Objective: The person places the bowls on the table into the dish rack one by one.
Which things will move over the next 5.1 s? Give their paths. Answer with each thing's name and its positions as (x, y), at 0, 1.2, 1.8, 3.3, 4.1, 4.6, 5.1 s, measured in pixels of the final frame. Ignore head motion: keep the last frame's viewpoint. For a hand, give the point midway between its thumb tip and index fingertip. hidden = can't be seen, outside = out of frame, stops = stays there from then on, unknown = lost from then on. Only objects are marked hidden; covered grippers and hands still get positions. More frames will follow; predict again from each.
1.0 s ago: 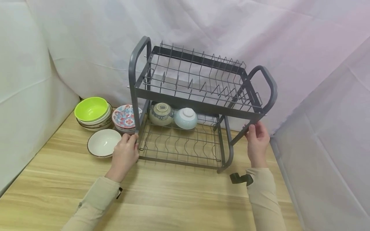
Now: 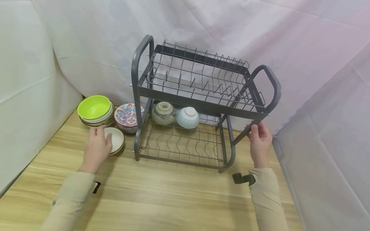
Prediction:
white bowl with red flowers and dark rim: (114, 140) (108, 141) (105, 143) (150, 175) (174, 183) stops
left hand: (105, 132) (88, 141) (85, 140) (138, 161) (166, 166) (168, 165) (168, 164)
right hand: (253, 122) (253, 122) (253, 122) (254, 123) (253, 127) (183, 193) (179, 202)

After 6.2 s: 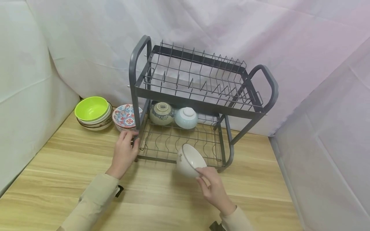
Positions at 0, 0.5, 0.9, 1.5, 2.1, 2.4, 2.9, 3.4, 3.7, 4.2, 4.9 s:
white bowl with red flowers and dark rim: (191, 161) (208, 140) (209, 134) (211, 128) (210, 123) (211, 121) (210, 119) (211, 120) stops
right hand: (195, 175) (216, 144) (220, 136) (220, 130) (219, 125) (218, 123) (217, 120) (218, 123) (217, 126) (217, 127) (233, 134)

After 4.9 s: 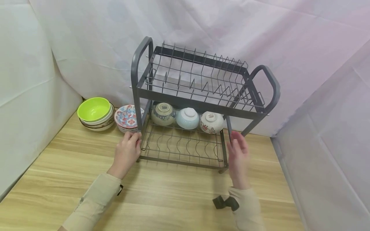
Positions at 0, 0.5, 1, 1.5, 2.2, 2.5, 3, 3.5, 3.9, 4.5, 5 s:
lime green bowl: (94, 110) (94, 110) (94, 110) (94, 110) (94, 110) (94, 109) (94, 109) (93, 109) (93, 107) (95, 112) (101, 125)
left hand: (138, 140) (139, 139) (139, 140) (132, 132) (77, 114) (77, 117) (73, 115) (72, 112) (73, 110) (72, 113) (77, 124)
right hand: (235, 134) (260, 123) (252, 123) stops

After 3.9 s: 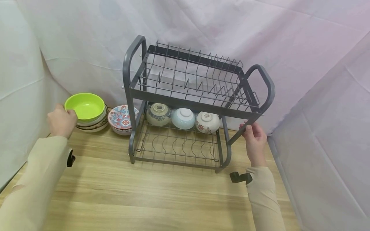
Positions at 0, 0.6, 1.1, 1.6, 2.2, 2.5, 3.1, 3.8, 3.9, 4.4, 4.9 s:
lime green bowl: (84, 108) (87, 113) (93, 127) (104, 140) (127, 158) (138, 163) (150, 169) (163, 174) (163, 175) (163, 178) (166, 166)
left hand: (64, 111) (63, 114) (69, 126) (81, 138) (109, 153) (121, 157) (136, 161) (150, 164) (150, 164) (151, 167) (145, 149)
right hand: (247, 123) (247, 123) (247, 123) (247, 123) (246, 123) (246, 123) (248, 123) (174, 189) (169, 197) (171, 198) (172, 184)

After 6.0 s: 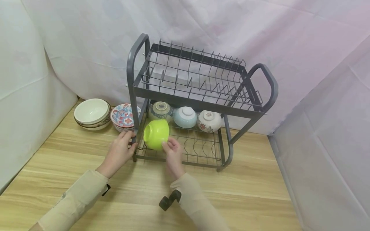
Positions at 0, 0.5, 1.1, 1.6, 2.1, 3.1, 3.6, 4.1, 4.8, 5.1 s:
left hand: (134, 141) (134, 141) (134, 140) (134, 140) (134, 141) (135, 141) (134, 142) (135, 141) (124, 129) (100, 115)
right hand: (161, 141) (157, 140) (151, 142) (147, 144) (147, 142) (215, 139) (254, 125) (252, 122) stops

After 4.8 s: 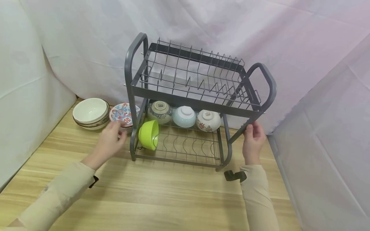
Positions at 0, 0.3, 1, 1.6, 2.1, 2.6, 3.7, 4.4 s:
plain white bowl: (90, 111) (90, 111) (90, 111) (91, 110) (91, 110) (92, 110) (91, 113) (106, 141)
left hand: (123, 128) (99, 115) (69, 113) (72, 118) (69, 111) (71, 107) (66, 106) (85, 131)

